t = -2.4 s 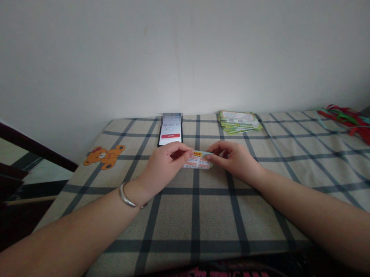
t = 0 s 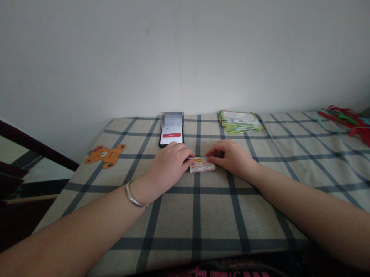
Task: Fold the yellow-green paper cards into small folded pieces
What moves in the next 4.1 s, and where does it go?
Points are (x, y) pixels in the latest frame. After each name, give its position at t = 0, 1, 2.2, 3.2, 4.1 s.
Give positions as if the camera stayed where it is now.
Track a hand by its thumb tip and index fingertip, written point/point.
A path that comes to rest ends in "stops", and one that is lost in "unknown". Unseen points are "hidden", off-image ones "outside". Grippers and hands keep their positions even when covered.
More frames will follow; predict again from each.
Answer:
left hand: (192, 161)/(192, 160) (180, 174)/(199, 170) (179, 183)/(196, 176) (179, 177)/(189, 179) (190, 172)/(196, 166)
right hand: (208, 159)/(208, 158) (209, 171)/(207, 171) (209, 178)/(200, 175) (208, 179)/(197, 177) (207, 171)/(206, 166)

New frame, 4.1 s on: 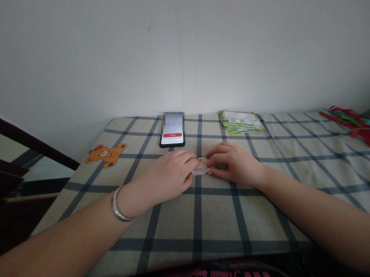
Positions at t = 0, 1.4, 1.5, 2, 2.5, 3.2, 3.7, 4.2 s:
small folded printed paper card: (201, 166) (203, 165) (204, 163) (203, 159) (202, 157) (202, 154) (203, 156) (205, 159)
left hand: (192, 173)/(198, 167) (197, 174)/(200, 156) (197, 171)/(201, 153) (192, 161)/(204, 152) (191, 157)/(197, 154) (192, 162)/(199, 152) (194, 165)/(196, 163) (194, 171)/(202, 168)
right hand: (209, 172)/(208, 167) (209, 174)/(205, 155) (209, 171)/(205, 153) (212, 156)/(210, 151) (215, 156)/(213, 155) (213, 166)/(204, 164) (217, 170)/(208, 171) (223, 171)/(209, 175)

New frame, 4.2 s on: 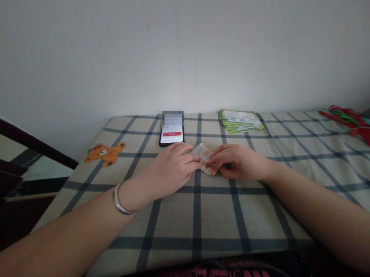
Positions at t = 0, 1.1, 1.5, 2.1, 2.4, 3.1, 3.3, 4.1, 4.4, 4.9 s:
small folded printed paper card: (205, 158) (209, 164) (208, 165) (207, 166) (207, 166) (207, 166) (207, 165) (208, 163) (208, 160) (208, 158)
left hand: (193, 169)/(202, 166) (191, 177)/(209, 177) (190, 172)/(206, 175) (186, 162)/(194, 165) (188, 162)/(198, 159) (190, 164)/(199, 162) (189, 166)/(199, 164) (190, 169)/(203, 164) stops
right hand: (222, 169)/(208, 173) (215, 161)/(210, 161) (208, 158)/(206, 158) (206, 158)/(202, 157) (206, 159)/(202, 157) (206, 158)/(203, 157) (207, 158)/(204, 156) (215, 168)/(208, 163) (215, 164)/(210, 156) (215, 160)/(208, 155)

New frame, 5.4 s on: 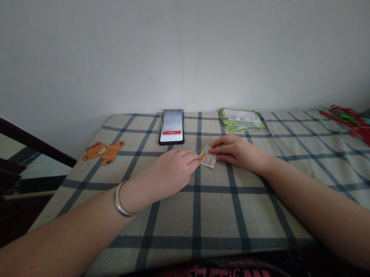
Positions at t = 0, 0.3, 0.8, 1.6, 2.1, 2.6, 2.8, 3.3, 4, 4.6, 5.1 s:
left hand: (192, 170)/(201, 162) (195, 172)/(201, 164) (194, 172)/(201, 164) (199, 176)/(211, 166) (201, 177)/(210, 165) (201, 177)/(210, 165) (200, 178)/(209, 167) (200, 178)/(208, 170) (200, 179)/(212, 167) stops
right hand: (216, 158)/(209, 154) (216, 156)/(208, 154) (216, 153)/(208, 153) (217, 153)/(208, 153) (219, 168)/(213, 172) (219, 170)/(214, 173) (221, 169)/(215, 172) (219, 169)/(214, 169) (221, 160)/(219, 161) (222, 156)/(215, 157) (217, 152)/(213, 150)

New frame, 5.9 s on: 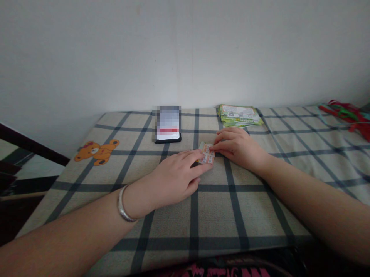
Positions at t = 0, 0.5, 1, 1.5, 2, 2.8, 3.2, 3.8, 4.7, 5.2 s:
left hand: (197, 176)/(212, 167) (200, 176)/(214, 165) (200, 177)/(214, 166) (199, 178)/(213, 166) (199, 179)/(212, 166) (194, 176)/(204, 160) (191, 166)/(199, 155) (190, 159)/(203, 148) (190, 162)/(200, 152) (193, 166)/(198, 158)
right hand: (215, 150)/(210, 150) (217, 151)/(212, 151) (219, 154)/(213, 155) (222, 148)/(216, 148) (219, 151)/(219, 152) (210, 161)/(202, 141) (214, 155)/(209, 141) (222, 142)/(215, 140) (223, 149)/(214, 151) (210, 169)/(201, 164)

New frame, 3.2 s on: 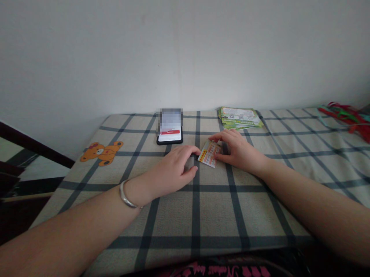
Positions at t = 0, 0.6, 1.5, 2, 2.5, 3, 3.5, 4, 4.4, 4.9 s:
small folded printed paper card: (210, 153) (210, 148) (205, 150) (202, 151) stops
left hand: (193, 166)/(201, 155) (192, 159)/(204, 149) (192, 162)/(202, 152) (195, 166)/(199, 159) (195, 166)/(202, 160) (196, 169)/(204, 163) (200, 175)/(210, 166) stops
right hand: (215, 155)/(210, 142) (223, 143)/(216, 142) (223, 150)/(215, 152) (211, 168)/(203, 164) (222, 163)/(212, 166) (217, 159)/(215, 161) (216, 153)/(216, 154) (213, 152)/(214, 154) stops

